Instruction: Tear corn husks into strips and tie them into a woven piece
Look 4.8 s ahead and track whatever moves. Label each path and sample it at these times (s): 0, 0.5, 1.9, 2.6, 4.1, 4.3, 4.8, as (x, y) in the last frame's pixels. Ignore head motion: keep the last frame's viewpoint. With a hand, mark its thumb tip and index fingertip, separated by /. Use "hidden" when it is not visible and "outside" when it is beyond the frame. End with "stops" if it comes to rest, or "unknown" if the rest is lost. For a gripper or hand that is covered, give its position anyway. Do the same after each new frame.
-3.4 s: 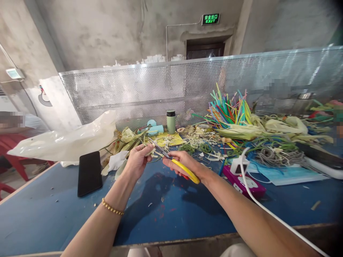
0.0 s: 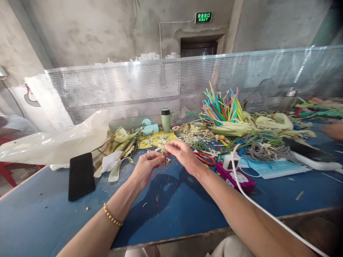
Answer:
knotted corn husk piece: (163, 149) (160, 151) stops
left hand: (167, 157)/(166, 160) (168, 158)/(167, 163) (162, 156)/(159, 160) (162, 155)/(161, 157) (159, 157)/(157, 160) stops
right hand: (164, 144)/(166, 151) (162, 150)/(167, 156) (164, 158)/(164, 163) (164, 156)/(164, 161) stops

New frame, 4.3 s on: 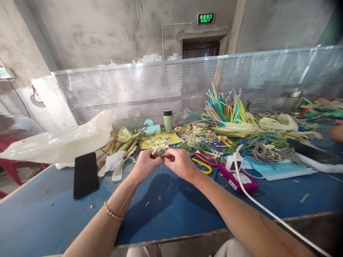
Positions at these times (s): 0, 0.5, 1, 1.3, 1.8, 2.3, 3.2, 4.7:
left hand: (159, 159)/(158, 163) (160, 157)/(159, 160) (159, 160)/(156, 163) (161, 161)/(159, 163) (161, 160)/(158, 162) (161, 161)/(159, 164) (165, 157)/(163, 163) (165, 154)/(166, 158)
right hand: (166, 158)/(164, 161) (166, 157)/(165, 160) (166, 159)/(166, 163) (167, 157)/(167, 160) (164, 156)/(165, 160) (164, 156)/(166, 158) (164, 155)/(165, 158) (167, 152)/(167, 154)

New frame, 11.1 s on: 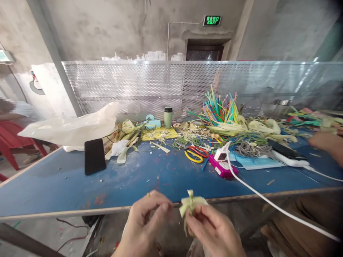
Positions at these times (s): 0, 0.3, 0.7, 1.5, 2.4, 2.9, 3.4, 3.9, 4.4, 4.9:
knotted corn husk piece: (191, 205) (163, 139) (166, 152) (167, 150) (168, 152) (166, 151) stops
left hand: (170, 204)/(175, 216) (165, 154)/(167, 156) (168, 159)/(166, 159) (165, 158)/(164, 159) (160, 162)/(162, 163) (166, 159)/(163, 163) (163, 163)/(163, 163) (164, 161)/(164, 162) (161, 163)/(163, 165) (162, 162)/(162, 165)
right hand: (189, 212)/(187, 217) (163, 149)/(166, 153) (163, 156)/(167, 161) (166, 155)/(168, 161) (169, 161)/(169, 163) (165, 159)/(167, 162) (166, 161)/(167, 164) (164, 158)/(166, 162) (164, 160)/(167, 165) (166, 163)/(167, 165)

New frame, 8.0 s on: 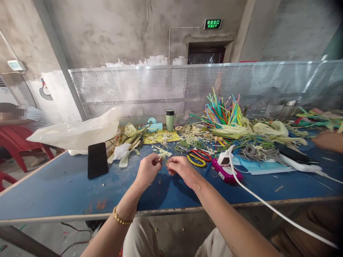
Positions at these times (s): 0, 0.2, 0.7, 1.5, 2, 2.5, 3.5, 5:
left hand: (159, 164)/(161, 164) (163, 162)/(165, 164) (162, 162)/(161, 167) (160, 167)/(159, 169) (159, 167)/(159, 170) (160, 170)/(159, 171) (167, 164)/(163, 167) (163, 160)/(161, 165)

